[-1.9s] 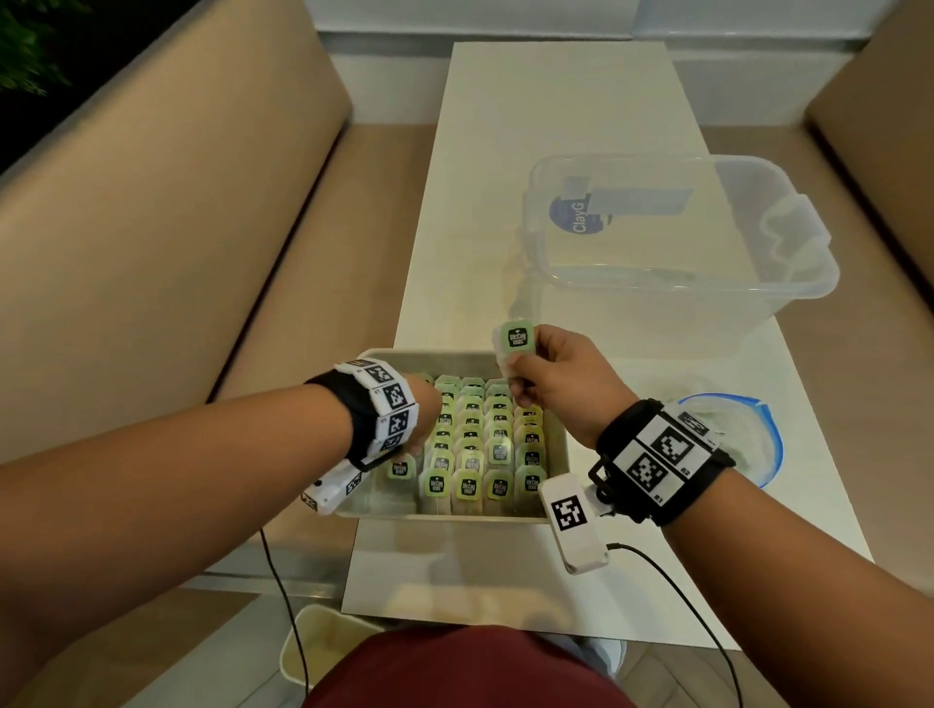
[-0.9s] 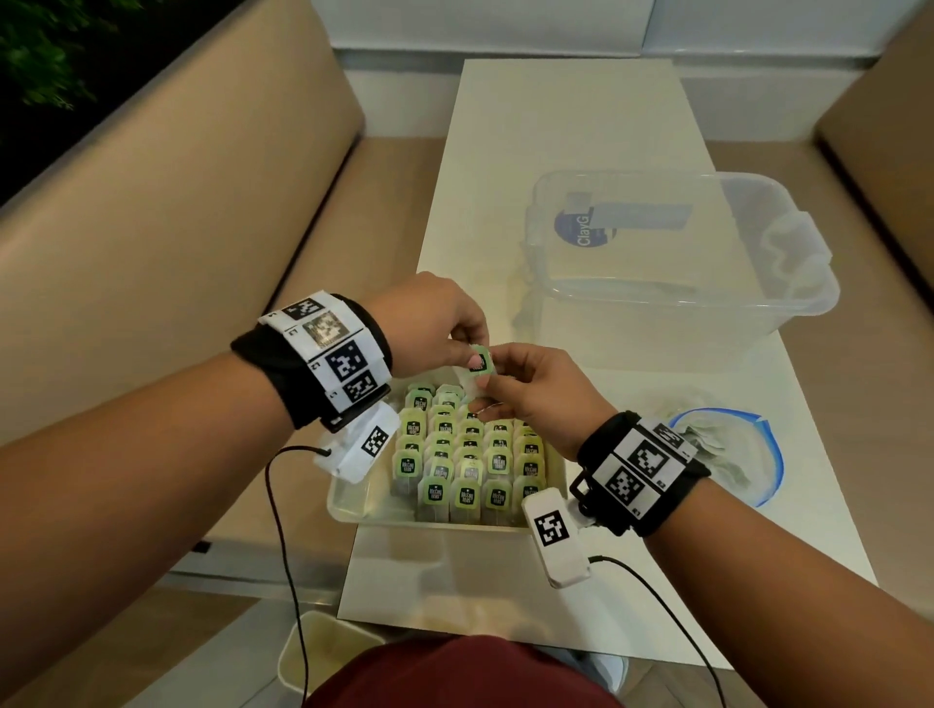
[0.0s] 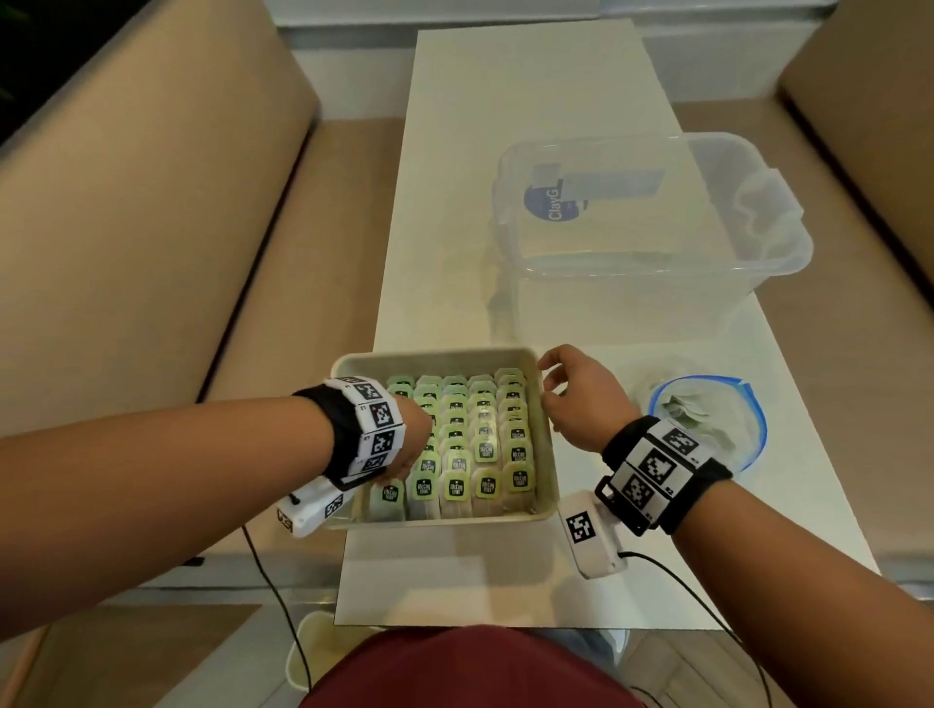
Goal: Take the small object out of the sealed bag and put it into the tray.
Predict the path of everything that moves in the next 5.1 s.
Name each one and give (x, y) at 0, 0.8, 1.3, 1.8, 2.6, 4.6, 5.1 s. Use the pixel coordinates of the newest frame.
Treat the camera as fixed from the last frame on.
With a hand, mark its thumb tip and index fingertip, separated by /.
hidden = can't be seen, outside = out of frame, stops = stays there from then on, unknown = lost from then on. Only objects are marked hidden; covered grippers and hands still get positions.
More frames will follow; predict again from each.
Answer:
clear zip bag with blue seal: (708, 420) (725, 437) (712, 435) (720, 432) (705, 408) stops
tea bag with green tag: hidden hidden hidden hidden (776, 356) (453, 364) (484, 388)
left hand: (387, 472)/(392, 463) (588, 358)/(578, 362) (700, 426)/(686, 425) (714, 422)/(710, 421) (702, 363)/(717, 358) unknown
right hand: (540, 387)/(538, 369) (712, 373)/(678, 358) (736, 431)/(718, 426) (728, 431)/(731, 432) (764, 372)/(759, 362) (441, 371)/(446, 372) (473, 394)/(480, 403)

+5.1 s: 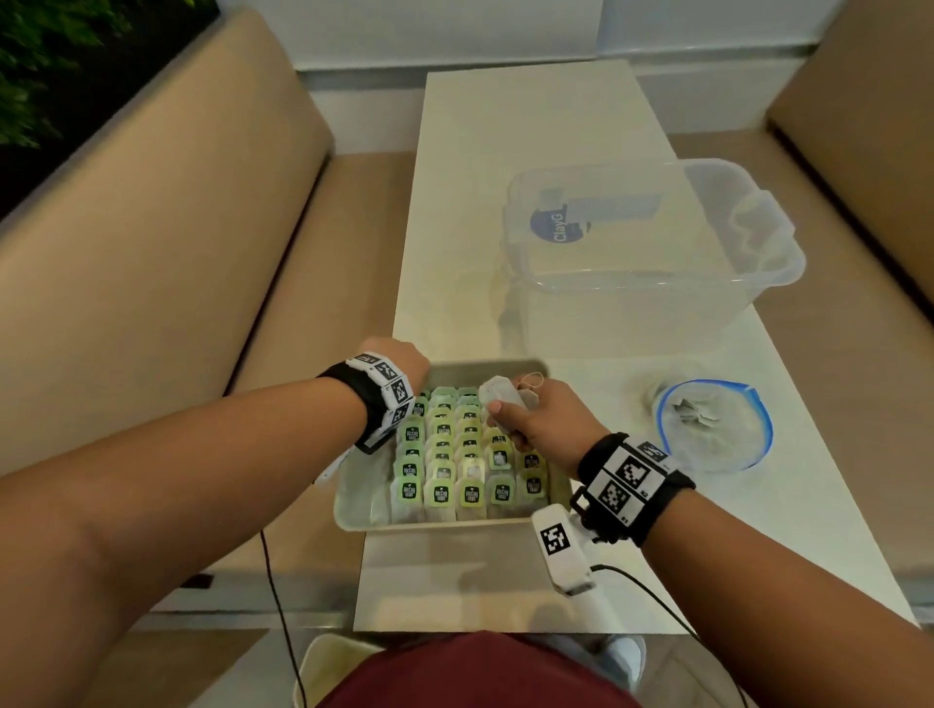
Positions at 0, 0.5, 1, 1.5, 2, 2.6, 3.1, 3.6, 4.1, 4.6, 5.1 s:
tea bag with green tag: (499, 394) (492, 384) (450, 370) (402, 376) (377, 405) (382, 422) (372, 384) (370, 404) (380, 431) (386, 432) (392, 428)
left hand: (393, 382)/(390, 393) (399, 356)/(386, 353) (444, 354)/(440, 348) (381, 367)/(399, 356) (352, 395)/(336, 402) (362, 420)/(332, 441) (364, 364)/(353, 391) (348, 399)/(336, 411) (353, 412)/(331, 424) (352, 412)/(330, 426) (362, 382)/(352, 394)
right hand: (489, 400)/(495, 409) (491, 386)/(494, 409) (446, 380)/(459, 388) (427, 373)/(414, 372) (383, 412)/(391, 408) (390, 409)/(399, 417) (402, 385)/(386, 379) (377, 414)/(385, 413) (389, 438)/(397, 419) (398, 405)/(405, 415) (461, 352)/(446, 354)

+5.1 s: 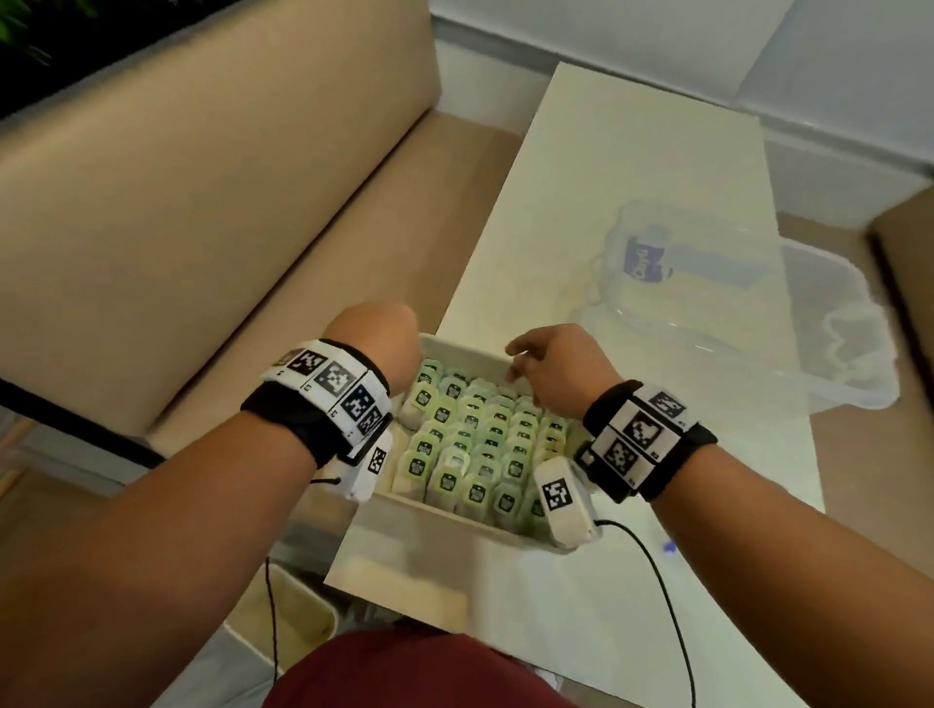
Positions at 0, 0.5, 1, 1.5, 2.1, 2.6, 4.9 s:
clear zip bag with blue seal: (747, 516) (759, 541) (727, 528) (766, 559) (744, 540) (741, 525) (741, 525)
tea bag with green tag: hidden hidden hidden (816, 520) (786, 536) (778, 529) (547, 408)
tea bag with green tag: hidden hidden hidden hidden hidden (770, 510) (414, 422)
left hand: (415, 351)/(401, 359) (744, 504)/(737, 518) (725, 530)/(722, 526) (766, 511)/(763, 514) (731, 511)/(710, 506) (767, 489)/(750, 492) (455, 383)/(451, 373)
right hand: (521, 357)/(504, 354) (782, 516)/(763, 515) (745, 560)/(734, 521) (807, 518)/(795, 539) (795, 557)/(754, 536) (774, 539)/(748, 530) (554, 413)/(552, 413)

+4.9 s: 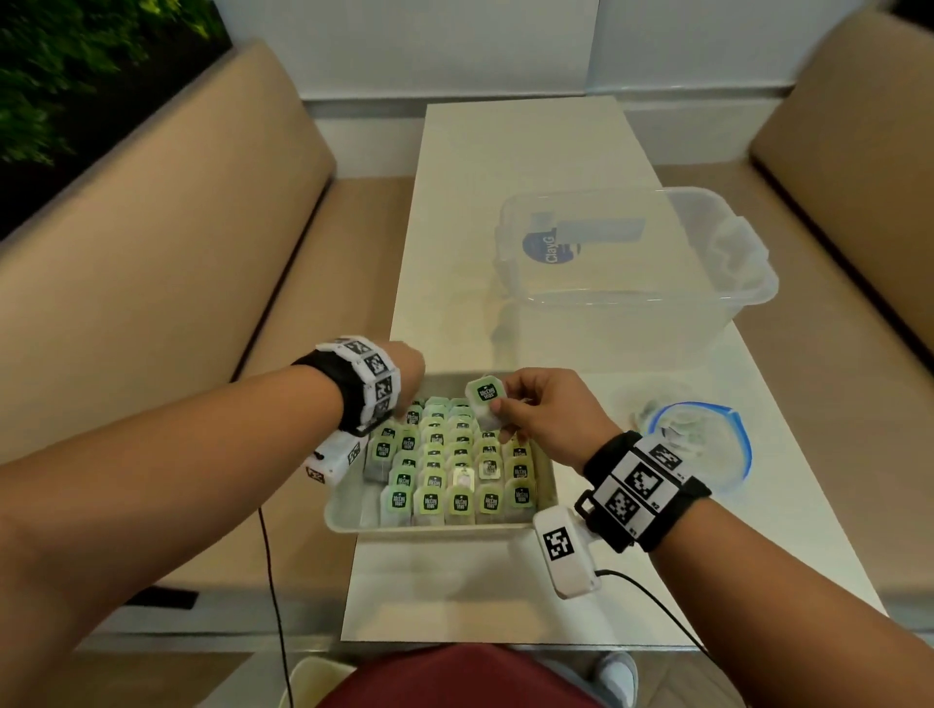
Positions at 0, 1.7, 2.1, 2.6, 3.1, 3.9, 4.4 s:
tea bag with green tag: hidden hidden hidden hidden hidden (702, 416) (752, 389)
left hand: (406, 407)/(401, 399) (425, 410)/(420, 393) (670, 408)/(643, 400) (679, 398)/(677, 407) (650, 417)/(670, 418) (697, 408)/(688, 403) (713, 446)/(702, 430)
right hand: (494, 401)/(492, 401) (580, 393)/(579, 374) (731, 406)/(726, 380) (713, 406)/(710, 416) (739, 428)/(728, 426) (725, 422)/(706, 393) (743, 393)/(763, 395)

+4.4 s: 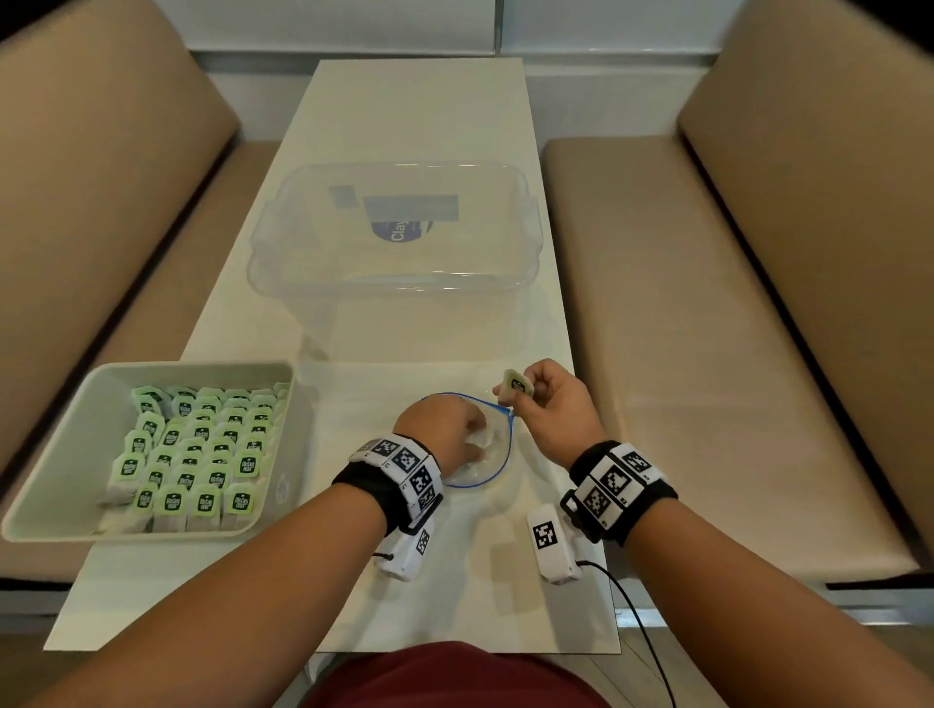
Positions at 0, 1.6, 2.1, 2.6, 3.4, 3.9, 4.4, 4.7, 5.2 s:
tea bag with green tag: (515, 385) (231, 351) (192, 398) (180, 405) (102, 413) (94, 499) (87, 517) (101, 519) (113, 502)
left hand: (482, 444)/(480, 426) (62, 414)/(65, 412) (105, 477)/(141, 449) (123, 459)/(141, 429) (79, 392)/(89, 380) (60, 437)/(55, 420) (65, 430)/(56, 417) stops
right hand: (507, 389)/(523, 392) (221, 355)/(220, 361) (187, 398)/(181, 397) (183, 413)/(185, 395) (108, 411)/(118, 411) (95, 496)/(112, 486) (91, 511)/(93, 503) (111, 514)/(108, 504) (118, 442)/(131, 435)

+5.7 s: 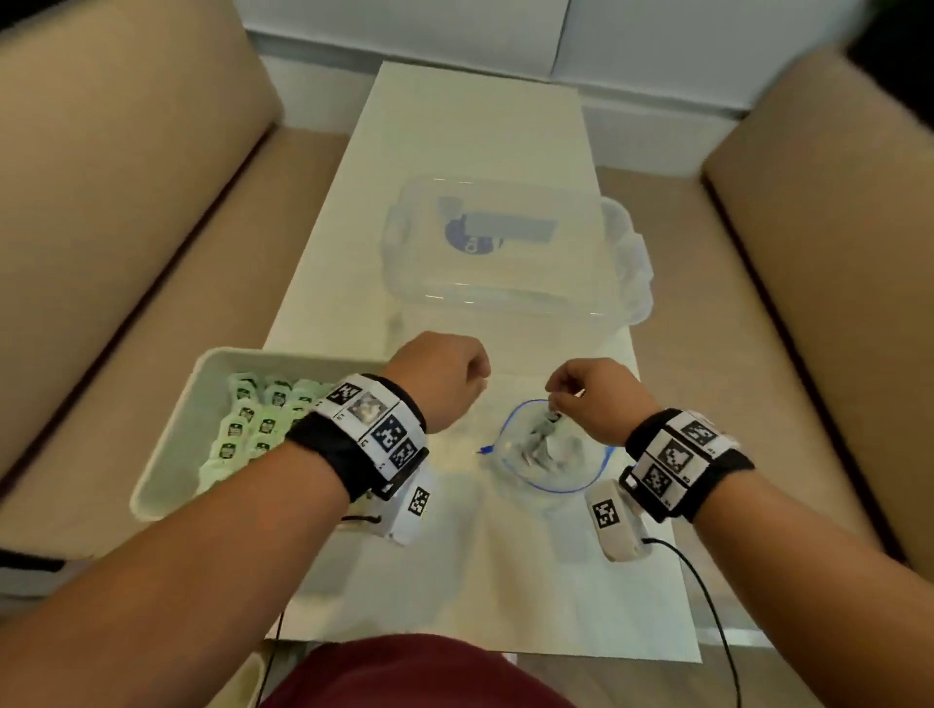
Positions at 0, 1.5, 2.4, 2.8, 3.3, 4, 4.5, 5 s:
tea bag with green tag: hidden (591, 431) (618, 437) (550, 408) (409, 371) (433, 387) (425, 405) (376, 389)
tea bag with green tag: hidden hidden hidden (527, 423) (363, 372) (340, 500) (361, 493) (348, 490)
left hand: (477, 372)/(481, 370) (597, 415)/(592, 420) (552, 445)/(554, 435) (527, 400)/(533, 399) (366, 364)/(354, 373) (346, 489)/(356, 476) (361, 485)/(367, 471) (365, 386)/(369, 380)
right hand: (551, 397)/(548, 397) (573, 445)/(573, 431) (609, 440)/(594, 435) (523, 399)/(514, 418) (370, 381)/(372, 371) (429, 391)/(420, 396) (426, 408)/(419, 413) (369, 400)/(371, 398)

